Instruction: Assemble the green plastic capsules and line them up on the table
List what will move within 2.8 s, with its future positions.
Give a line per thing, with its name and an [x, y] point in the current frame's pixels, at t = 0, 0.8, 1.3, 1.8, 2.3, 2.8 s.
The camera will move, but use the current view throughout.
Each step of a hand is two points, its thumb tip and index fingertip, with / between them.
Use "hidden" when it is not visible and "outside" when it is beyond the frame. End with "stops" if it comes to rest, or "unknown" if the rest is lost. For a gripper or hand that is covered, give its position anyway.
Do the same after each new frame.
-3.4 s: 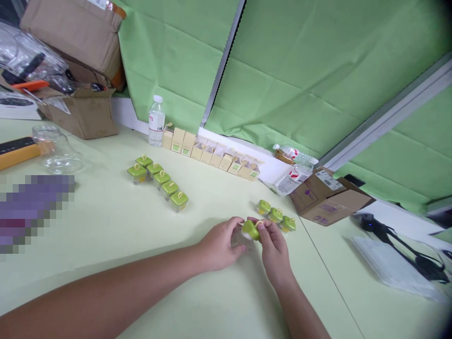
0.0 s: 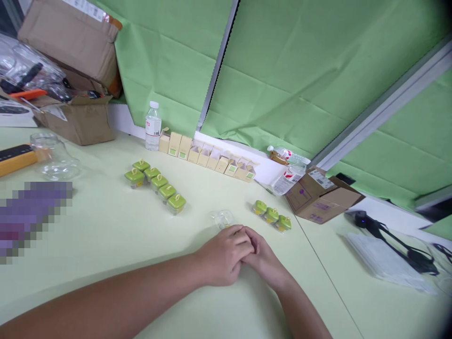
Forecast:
left hand: [241, 259]/[255, 258] [241, 259]/[254, 255] [241, 253]/[256, 241] [240, 249]/[254, 230] [239, 248]/[260, 228] [241, 251]/[257, 227]
right hand: [240, 254]/[238, 244] [238, 248]/[234, 239] [239, 246]/[238, 240] [238, 238]/[234, 232] [237, 240]/[237, 233] [242, 244]/[239, 239]

